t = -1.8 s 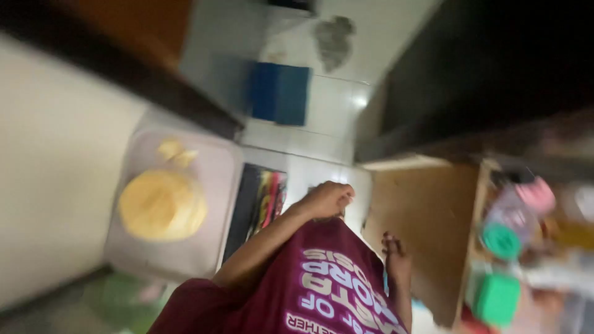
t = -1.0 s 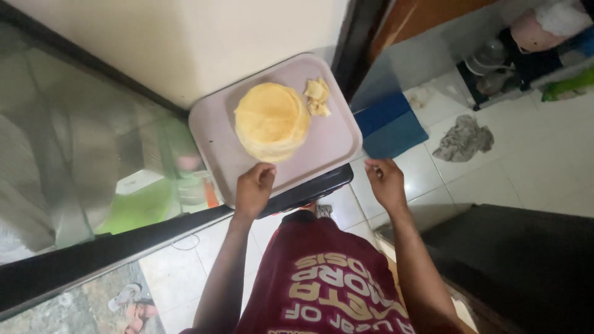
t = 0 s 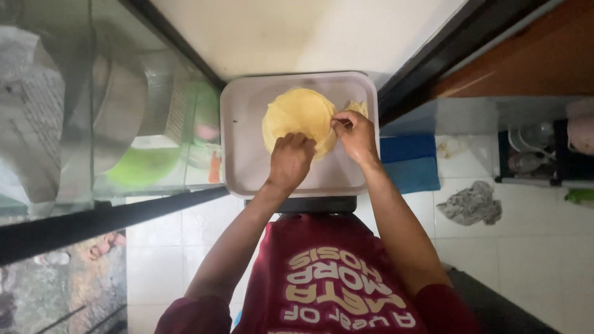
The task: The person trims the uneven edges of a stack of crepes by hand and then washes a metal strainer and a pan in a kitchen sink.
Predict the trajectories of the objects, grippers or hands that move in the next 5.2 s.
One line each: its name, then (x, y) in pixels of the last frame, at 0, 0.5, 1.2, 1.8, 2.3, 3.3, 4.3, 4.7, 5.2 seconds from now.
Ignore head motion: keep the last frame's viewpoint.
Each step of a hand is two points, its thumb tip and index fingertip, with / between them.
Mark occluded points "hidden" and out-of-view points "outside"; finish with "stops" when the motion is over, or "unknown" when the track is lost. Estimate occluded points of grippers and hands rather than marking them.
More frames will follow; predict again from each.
thin round yellow crepe: (300, 114) (299, 115) (297, 112) (298, 114) (298, 114) (299, 118) (306, 132) stops
left hand: (311, 150)/(310, 149) (316, 150)/(314, 150) (332, 137)/(318, 131) (322, 138)/(324, 138) (321, 133)/(324, 134) (325, 147)/(329, 147) (312, 97)/(317, 93) (310, 98)/(314, 94) (309, 101)/(313, 97)
right hand: (332, 123)/(333, 116) (332, 117)/(333, 112) (331, 115)/(332, 102) (335, 113)/(339, 105) (335, 112)/(336, 100) (332, 107)/(330, 95) (324, 104)/(318, 96) (324, 106)/(318, 95) (322, 111)/(317, 103)

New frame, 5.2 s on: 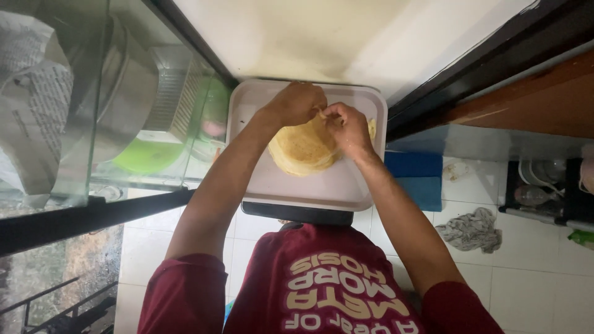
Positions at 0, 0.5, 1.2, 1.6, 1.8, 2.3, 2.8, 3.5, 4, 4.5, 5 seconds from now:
left hand: (316, 111)/(321, 107) (313, 113)/(318, 107) (312, 109)/(322, 99) (307, 107)/(309, 101) (310, 104)/(310, 99) (314, 91)/(319, 88) (294, 111)/(292, 103) (288, 111)/(286, 107) (282, 117)/(279, 112) (281, 124)/(277, 117) (281, 126)/(280, 117)
right hand: (327, 123)/(324, 114) (325, 123)/(327, 109) (329, 118)/(330, 111) (330, 117)/(331, 112) (334, 112)/(334, 107) (311, 107)/(314, 93) (313, 105)/(312, 99) (313, 99)/(311, 96) (314, 105)/(311, 101) (314, 103)/(312, 100) (316, 108)/(314, 105)

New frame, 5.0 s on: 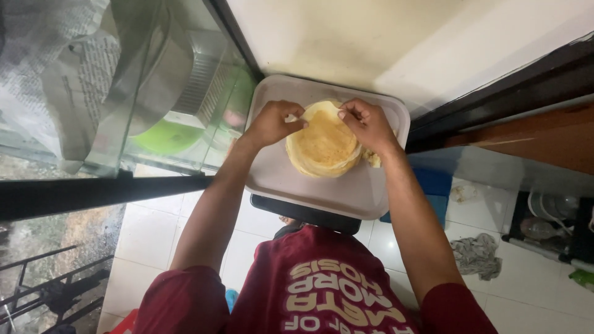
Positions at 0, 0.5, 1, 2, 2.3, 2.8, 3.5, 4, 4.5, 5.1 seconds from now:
thin round yellow crepe: (325, 135) (324, 136) (324, 139) (323, 140) (323, 147) (323, 143) stops
left hand: (304, 125)/(305, 116) (306, 118)/(305, 111) (304, 114)/(304, 112) (308, 126)/(315, 115) (304, 141)/(308, 139) (302, 124)/(304, 121) (295, 105)/(300, 99) (291, 115)/(300, 108) (295, 118)/(297, 120) (294, 123)/(296, 118)
right hand: (343, 112)/(340, 109) (342, 111)/(339, 110) (339, 117)/(337, 115) (334, 134)/(339, 127) (334, 146)/(336, 137) (335, 132)/(334, 126) (309, 120)/(296, 95) (301, 125)/(303, 117) (302, 124)/(297, 112) (301, 119)/(298, 115)

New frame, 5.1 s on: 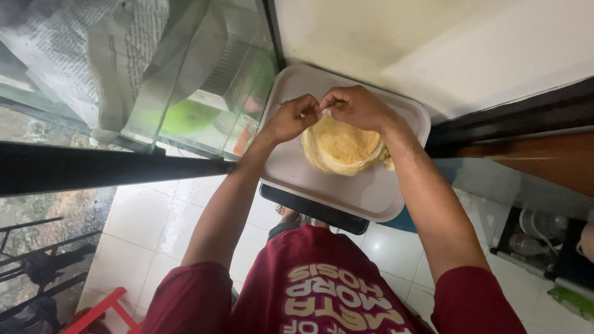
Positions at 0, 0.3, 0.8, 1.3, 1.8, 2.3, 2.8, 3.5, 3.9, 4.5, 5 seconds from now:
left hand: (318, 116)/(319, 111) (321, 121)/(321, 118) (324, 125)/(320, 120) (325, 125)/(322, 117) (313, 123)/(318, 120) (318, 125)/(322, 124) (316, 130)/(326, 124) (315, 131)/(324, 128) (312, 132)/(318, 130) (326, 141)/(322, 128) (315, 141)/(319, 134)
right hand: (327, 112)/(324, 108) (327, 112)/(323, 108) (330, 122)/(326, 105) (336, 124)/(328, 107) (333, 128)/(325, 107) (337, 131)/(330, 117) (342, 128)/(334, 118) (336, 134)/(333, 130) (335, 131)/(330, 124) (328, 126)/(326, 122) (333, 129)/(328, 124)

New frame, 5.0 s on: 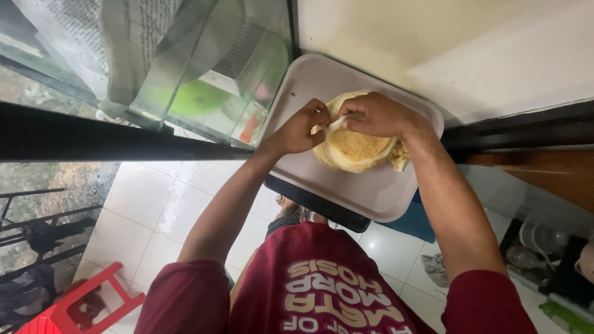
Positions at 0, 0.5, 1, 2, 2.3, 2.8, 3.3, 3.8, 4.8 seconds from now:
right hand: (344, 124)/(339, 118) (337, 129)/(332, 117) (339, 138)/(332, 124) (342, 140)/(340, 130) (348, 134)/(347, 125) (349, 136)/(352, 129) (342, 123)/(340, 118) (341, 124)/(338, 119) (331, 123)/(327, 114)

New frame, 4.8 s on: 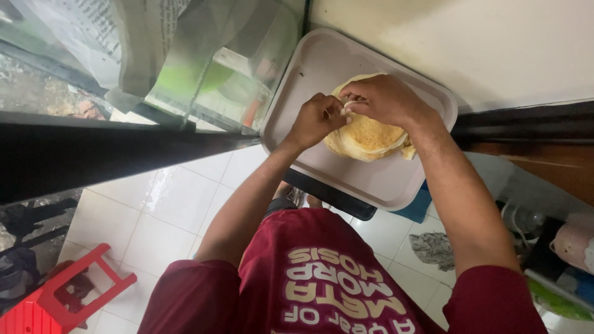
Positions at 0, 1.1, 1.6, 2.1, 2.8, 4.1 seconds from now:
thin round yellow crepe: (371, 133) (372, 128) (374, 127) (377, 121) (376, 118) (369, 119)
left hand: (346, 117)/(342, 110) (359, 106)/(357, 101) (361, 105)/(356, 85) (356, 98)/(351, 93) (352, 96)/(349, 92) (325, 130)/(320, 118)
right hand: (349, 111)/(344, 100) (380, 106)/(370, 79) (368, 96)/(366, 90) (373, 97)/(367, 74) (367, 87)/(364, 75) (389, 82)/(387, 66)

